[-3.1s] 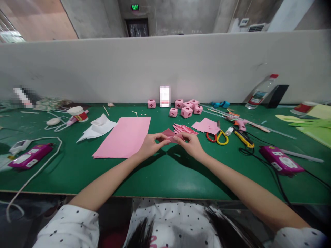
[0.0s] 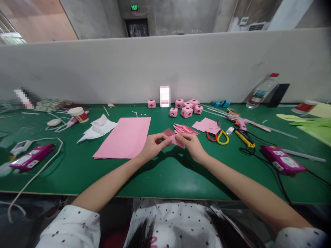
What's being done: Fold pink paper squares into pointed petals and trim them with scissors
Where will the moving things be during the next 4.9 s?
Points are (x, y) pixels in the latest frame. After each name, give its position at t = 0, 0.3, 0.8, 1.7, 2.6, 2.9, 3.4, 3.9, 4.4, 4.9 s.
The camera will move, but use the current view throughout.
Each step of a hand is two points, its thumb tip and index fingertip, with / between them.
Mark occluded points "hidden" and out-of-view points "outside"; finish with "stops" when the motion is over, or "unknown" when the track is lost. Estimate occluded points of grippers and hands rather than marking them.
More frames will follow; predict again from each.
folded pink paper square: (174, 140) (173, 139) (173, 140) (172, 136) (169, 141) (170, 137) (172, 133) (166, 136) (169, 136) (172, 132)
left hand: (172, 139)/(171, 143) (169, 137)/(170, 141) (172, 142)/(170, 144) (171, 140)/(167, 144) (170, 145)/(167, 147) (164, 142)/(162, 144) (161, 135)/(160, 138) (169, 140)/(167, 142) (172, 144)/(172, 133) (171, 137)/(169, 140)
right hand: (176, 135)/(173, 139) (176, 134)/(174, 140) (175, 136)/(172, 139) (176, 139)/(179, 141) (171, 145)/(173, 147) (173, 141)/(176, 143) (178, 136)/(181, 139) (174, 141)/(176, 142) (171, 141)/(169, 135) (177, 134)/(176, 141)

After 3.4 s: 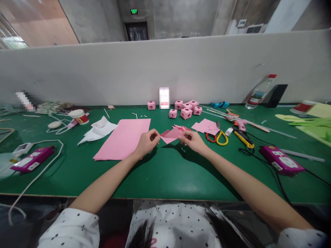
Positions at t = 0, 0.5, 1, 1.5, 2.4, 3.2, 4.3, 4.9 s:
folded pink paper square: (172, 134) (166, 138) (169, 137) (171, 134) (161, 136) (160, 133) (169, 140) (171, 140)
left hand: (160, 137)/(160, 139) (168, 141)/(167, 143) (171, 146)/(172, 134) (170, 139)/(169, 141) (170, 139)/(168, 144) (167, 136)/(167, 142) (175, 148)/(173, 150) (175, 148)/(173, 150)
right hand: (177, 137)/(181, 140) (173, 142)/(176, 143) (170, 142)/(168, 136) (176, 135)/(176, 142) (194, 132)/(197, 134) (204, 132)/(214, 125) (175, 138)/(174, 142) (172, 147)/(173, 145)

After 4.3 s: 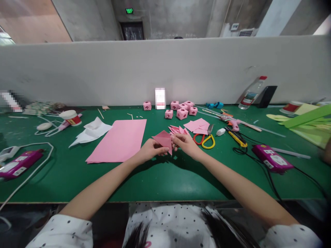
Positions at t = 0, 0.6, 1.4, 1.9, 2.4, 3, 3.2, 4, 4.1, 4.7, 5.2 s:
folded pink paper square: (164, 141) (166, 141) (165, 140) (165, 141) (165, 139) (166, 140) (167, 141) (170, 142) (170, 142) (170, 143) (168, 137)
left hand: (170, 149)/(169, 150) (170, 149)/(169, 150) (164, 139)/(164, 139) (165, 139)/(163, 140) (164, 138)/(168, 141) (168, 145)/(167, 146) (168, 147)/(167, 151) (165, 140)/(167, 146) (165, 140)/(167, 146) (166, 141)/(165, 148) (162, 137)/(162, 144)
right hand: (170, 139)/(170, 143) (168, 148)/(168, 146) (169, 138)/(169, 143) (174, 141)/(170, 130) (170, 143)/(170, 142) (168, 143)/(173, 145) (168, 143)/(170, 143) (172, 139)/(175, 143) (172, 138)/(175, 143) (171, 138)/(173, 144) (173, 136)/(172, 142)

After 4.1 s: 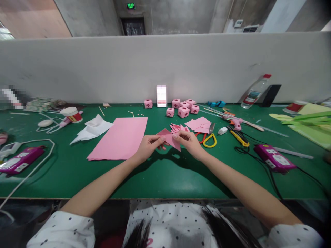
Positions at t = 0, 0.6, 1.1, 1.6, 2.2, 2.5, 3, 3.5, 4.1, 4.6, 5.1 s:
folded pink paper square: (172, 141) (172, 141) (169, 135) (166, 134) (164, 137) (165, 140) (165, 143) (165, 138) (169, 134) stops
left hand: (166, 138)/(168, 144) (167, 139)/(166, 146) (163, 135)/(163, 142) (161, 132)/(163, 139) (152, 126)/(164, 135) (159, 131)/(168, 135) (166, 136)/(168, 142) (167, 138)/(165, 143) (168, 139)/(171, 143) (168, 140)/(168, 145) (169, 142)/(168, 144)
right hand: (173, 137)/(176, 142) (173, 137)/(175, 142) (175, 134)/(174, 140) (172, 136)/(172, 129) (171, 141)/(168, 139) (174, 140)/(167, 140) (170, 141)/(167, 135) (167, 142)/(169, 144) (174, 135)/(173, 140) (174, 134)/(173, 140) (170, 139)/(173, 143)

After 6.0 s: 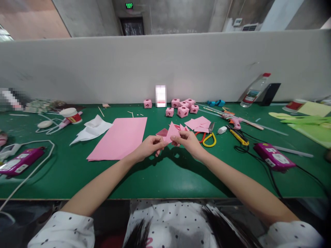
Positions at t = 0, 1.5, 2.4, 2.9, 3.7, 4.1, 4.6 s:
folded pink paper square: (171, 134) (173, 139) (172, 140) (170, 143) (168, 142) (170, 137) (168, 136)
left hand: (169, 141)/(161, 149) (170, 146)/(166, 151) (169, 146)/(165, 150) (168, 143)/(163, 148) (168, 141)/(165, 143) (165, 141)/(164, 138) (168, 140)/(165, 143)
right hand: (171, 137)/(172, 141) (167, 143)/(172, 145) (167, 142)/(170, 143) (171, 136)/(171, 145) (168, 141)/(170, 145) (172, 139)/(170, 138) (179, 130)/(174, 126)

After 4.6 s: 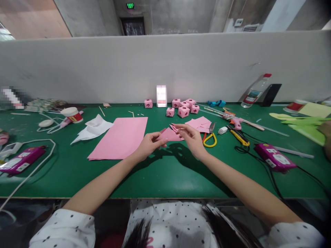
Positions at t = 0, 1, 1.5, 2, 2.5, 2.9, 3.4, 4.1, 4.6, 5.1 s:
scissors with red and yellow handles: (208, 138) (208, 138) (208, 138) (208, 138) (208, 138) (204, 134) (213, 147) (184, 143) stops
left hand: (169, 140)/(166, 143) (169, 140)/(168, 144) (169, 142)/(167, 144) (163, 137)/(161, 141) (169, 141)/(168, 140) (168, 138)/(166, 138) (169, 139)/(166, 139) (163, 135)/(163, 138) (164, 132)/(162, 133) (165, 136)/(164, 135)
right hand: (180, 131)/(174, 126) (169, 139)/(173, 144) (170, 141)/(177, 145) (172, 138)/(177, 142) (169, 146)/(173, 147) (202, 135)/(206, 133) (216, 157)/(212, 142) (178, 158)/(177, 138) (177, 154)/(178, 139) (175, 158)/(175, 139)

